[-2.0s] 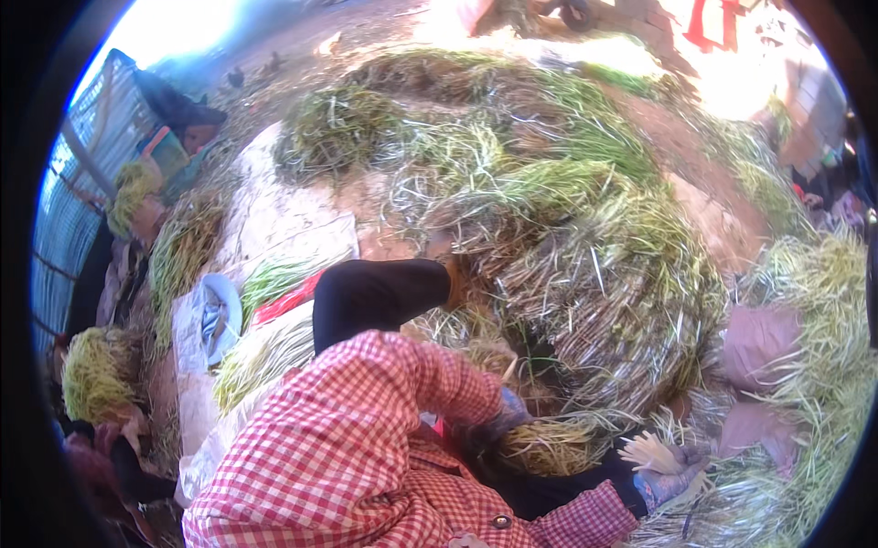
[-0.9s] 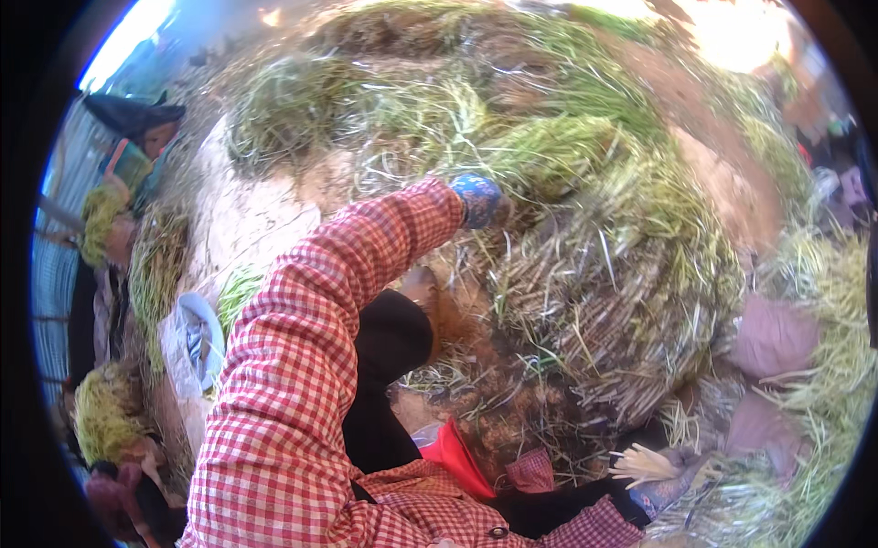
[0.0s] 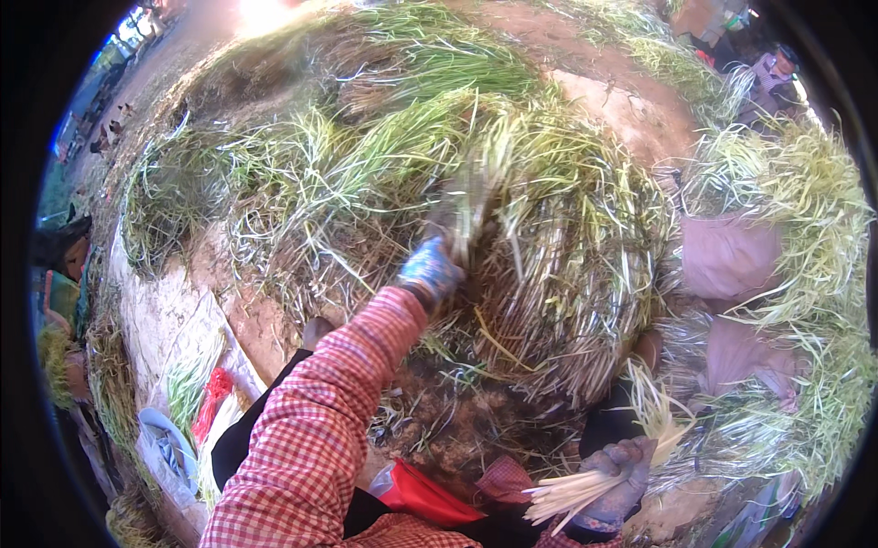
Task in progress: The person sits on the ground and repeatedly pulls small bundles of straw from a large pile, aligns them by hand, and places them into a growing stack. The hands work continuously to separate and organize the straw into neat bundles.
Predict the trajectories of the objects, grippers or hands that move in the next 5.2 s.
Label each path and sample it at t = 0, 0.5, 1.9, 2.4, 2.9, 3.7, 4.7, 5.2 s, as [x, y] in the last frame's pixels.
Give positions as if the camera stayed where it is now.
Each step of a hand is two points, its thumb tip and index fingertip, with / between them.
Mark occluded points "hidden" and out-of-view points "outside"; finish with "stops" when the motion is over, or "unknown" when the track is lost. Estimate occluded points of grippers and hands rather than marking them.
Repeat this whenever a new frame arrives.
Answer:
bundle of peeled white stalks: [610, 475] [610, 480] [606, 476] [607, 476] [604, 479] [625, 495] [616, 499] [615, 498]
handful of wilted leaves: [466, 212] [402, 194] [413, 221] [415, 207] [408, 196] hidden hidden hidden
handful of unpeeled leafy stalks: hidden hidden hidden hidden hidden [524, 252] [522, 245] [423, 217]
left hand: [455, 270]/[440, 248] [397, 234]/[387, 218] [382, 177]/[381, 180] [468, 230]/[479, 211] [362, 229]/[383, 205] [524, 313]/[486, 250] [511, 276]/[497, 271] [407, 273]/[411, 271]
right hand: [654, 446]/[649, 443] [654, 448]/[648, 447] [643, 447]/[639, 439] [645, 447]/[640, 440] [646, 450]/[635, 440] [659, 471]/[655, 461] [654, 469]/[653, 464] [652, 465]/[649, 466]

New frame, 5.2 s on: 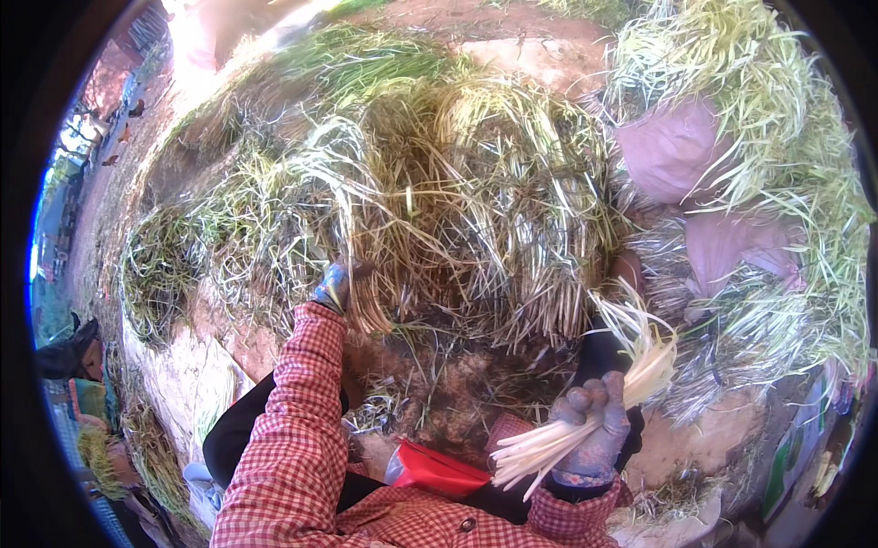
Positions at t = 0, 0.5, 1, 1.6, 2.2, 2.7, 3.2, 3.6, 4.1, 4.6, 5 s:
bundle of peeled white stalks: [587, 426] [611, 437] [631, 439] [611, 433] [631, 441] [599, 418] [593, 392] [590, 379] [583, 356] [576, 343] [622, 367]
handful of unpeeled leafy stalks: [359, 212] [575, 249] [427, 209] [431, 232] [502, 225] [482, 231] hidden hidden hidden hidden hidden
single pale stalk: hidden hidden hidden hidden hidden hidden [502, 276] [435, 301] [524, 294] [546, 346] [533, 322]
left hand: [362, 266]/[367, 263] [474, 328]/[459, 262] [408, 275]/[397, 255] [497, 314]/[469, 262] [484, 251]/[475, 206] [431, 275]/[428, 263] [492, 317]/[485, 306] [420, 348]/[427, 332] [498, 333]/[497, 319] [496, 359]/[498, 348] [366, 356]/[355, 350]
right hand: [622, 380]/[618, 382] [651, 392]/[644, 397] [667, 402]/[659, 405] [650, 393]/[645, 397] [663, 405]/[661, 405] [628, 378]/[624, 383] [609, 350]/[607, 357] [621, 341]/[612, 347] [575, 325]/[577, 323] [540, 330]/[553, 324] [615, 331]/[622, 332]

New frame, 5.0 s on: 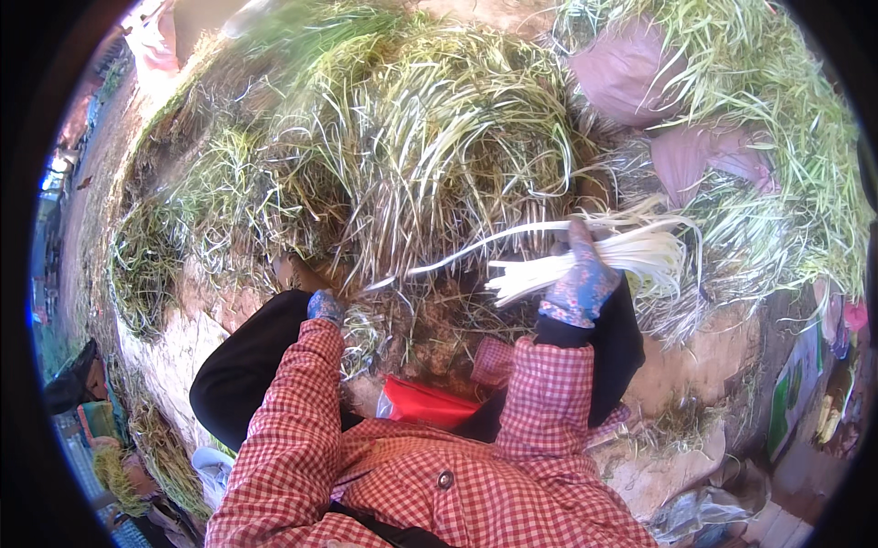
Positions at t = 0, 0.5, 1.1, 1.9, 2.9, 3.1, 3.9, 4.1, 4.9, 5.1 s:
bundle of peeled white stalks: [590, 260] [576, 261] [527, 244] [548, 254] [535, 222] [555, 235] [578, 258] [569, 251] [561, 248] [554, 245]
single pale stalk: hidden hidden hidden [474, 269] [494, 220] [500, 228] [499, 225] [493, 226] [539, 231] [520, 227]
left hand: [346, 300]/[336, 296] [453, 294]/[454, 258] [401, 220]/[402, 222] [436, 263]/[436, 261] [458, 247]/[454, 237] [425, 251]/[420, 248] [334, 241]/[332, 236] [341, 238]/[327, 223] [489, 258]/[490, 255] [471, 246]/[473, 243]
right hand: [577, 223]/[585, 225] [567, 218]/[580, 219] [536, 211]/[536, 193] [569, 229]/[590, 215] [484, 230]/[501, 211] [513, 214]/[531, 212] [598, 222]/[602, 218] [583, 218]/[595, 215] [544, 233]/[561, 207] [542, 228]/[562, 204]

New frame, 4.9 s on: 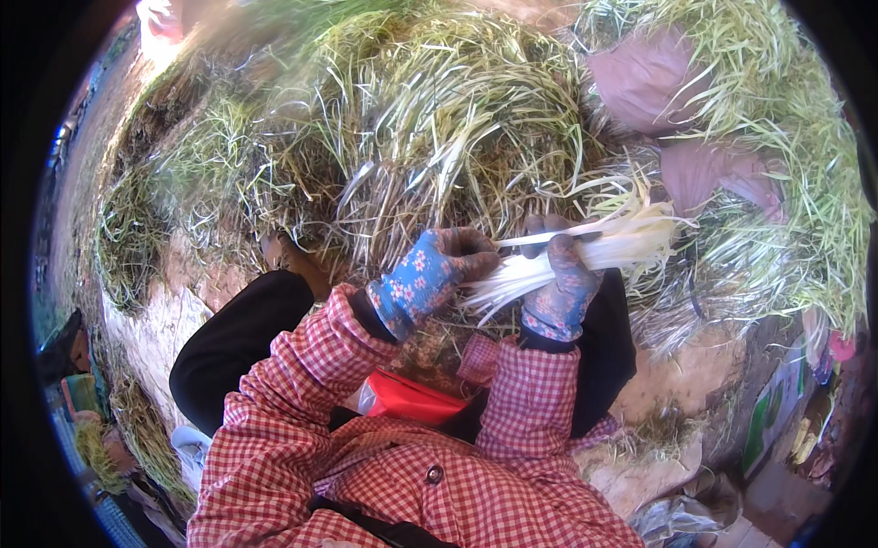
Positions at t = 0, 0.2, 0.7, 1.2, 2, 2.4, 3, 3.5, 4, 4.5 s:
bundle of peeled white stalks: [571, 259] [564, 254] [565, 263] [543, 226] [538, 254] [535, 240] [537, 247] [542, 250] [536, 249] [535, 251]
single pale stalk: [549, 237] [530, 231] [518, 244] [546, 202] hidden hidden hidden hidden hidden hidden
single pale stalk: hidden hidden hidden hidden hidden hidden hidden hidden [442, 189] [406, 185]
left hand: [492, 260]/[494, 256] [476, 246]/[478, 243] [419, 275]/[427, 228] [486, 269]/[486, 259] [349, 192]/[328, 186] [439, 206]/[435, 203] [381, 221]/[368, 209] [459, 333]/[463, 319] [438, 229]/[430, 220] [404, 248]/[391, 216]
right hand: [556, 242]/[574, 214] [555, 236]/[576, 211] [593, 242]/[589, 219] [499, 215]/[514, 208] [534, 229]/[558, 216] [507, 212]/[531, 214] [525, 212]/[545, 216] [534, 215]/[553, 218] [527, 213]/[544, 217] [525, 218]/[543, 218]

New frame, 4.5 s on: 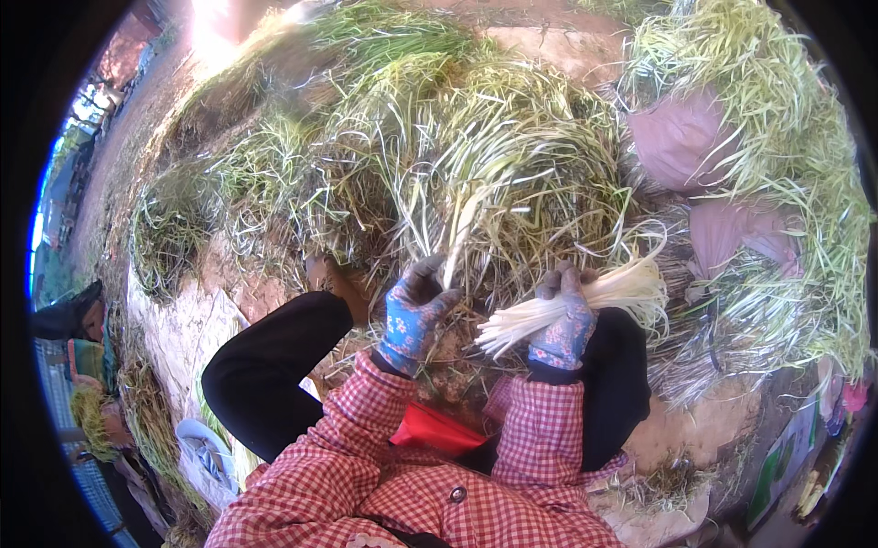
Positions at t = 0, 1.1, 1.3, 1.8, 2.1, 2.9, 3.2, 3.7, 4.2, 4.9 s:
bundle of peeled white stalks: [573, 301] [564, 285] [574, 280] [598, 309] [629, 326] [577, 280] [566, 297] [564, 294] [577, 300] [579, 296]
single pale stalk: [462, 230] [513, 256] [544, 265] [525, 275] [556, 281] [582, 243] hidden hidden hidden hidden
single pale stalk: hidden hidden hidden hidden hidden hidden hidden [456, 233] [497, 218] [529, 275]
left hand: [456, 288]/[445, 257] [484, 300]/[487, 302] [488, 293]/[489, 289] [418, 257]/[419, 254] [338, 227]/[324, 215] [531, 287]/[537, 276] [453, 249]/[458, 249] [463, 266]/[458, 252] [474, 272]/[482, 254] [461, 284]/[462, 275]
right hand: [568, 271]/[583, 272] [523, 265]/[537, 269] [527, 272]/[548, 270] [581, 270]/[600, 279] [653, 289]/[660, 291] [555, 264]/[570, 247] [563, 269]/[579, 259] [557, 276]/[580, 263] [558, 282]/[579, 269] [549, 268]/[574, 269]

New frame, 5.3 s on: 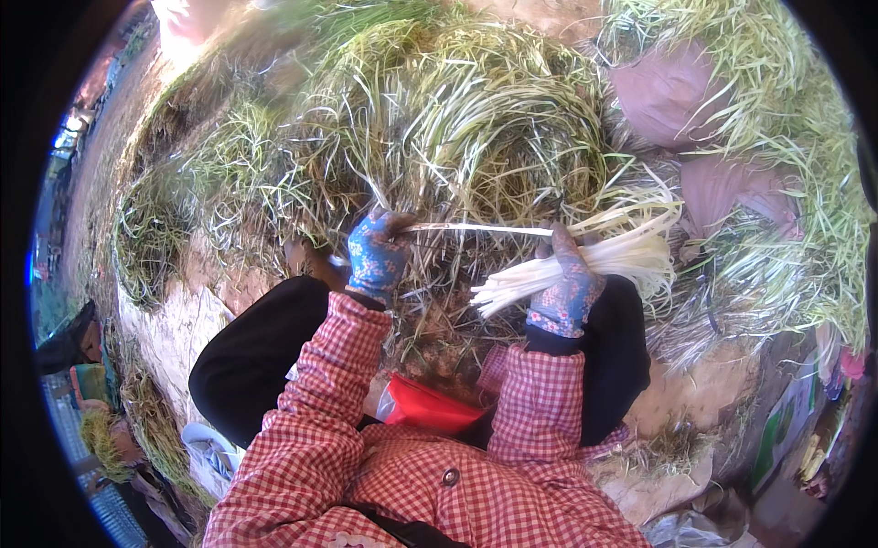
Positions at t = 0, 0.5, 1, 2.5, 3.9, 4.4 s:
bundle of peeled white stalks: [576, 264] [587, 276] [606, 279] [570, 256] [559, 250] [535, 238]
single pale stalk: [505, 229] [494, 228] [583, 245] hidden hidden hidden
single pale stalk: hidden hidden hidden [505, 207] [493, 212] [520, 192]
left hand: [403, 233]/[411, 217] [362, 224]/[363, 212] [337, 233]/[331, 219] [458, 267]/[459, 257] [470, 250]/[476, 246] [475, 205]/[481, 194]
right hand: [557, 229]/[581, 228] [579, 236]/[604, 243] [624, 244]/[641, 248] [548, 227]/[570, 224] [521, 236]/[537, 231] [477, 265]/[500, 239]

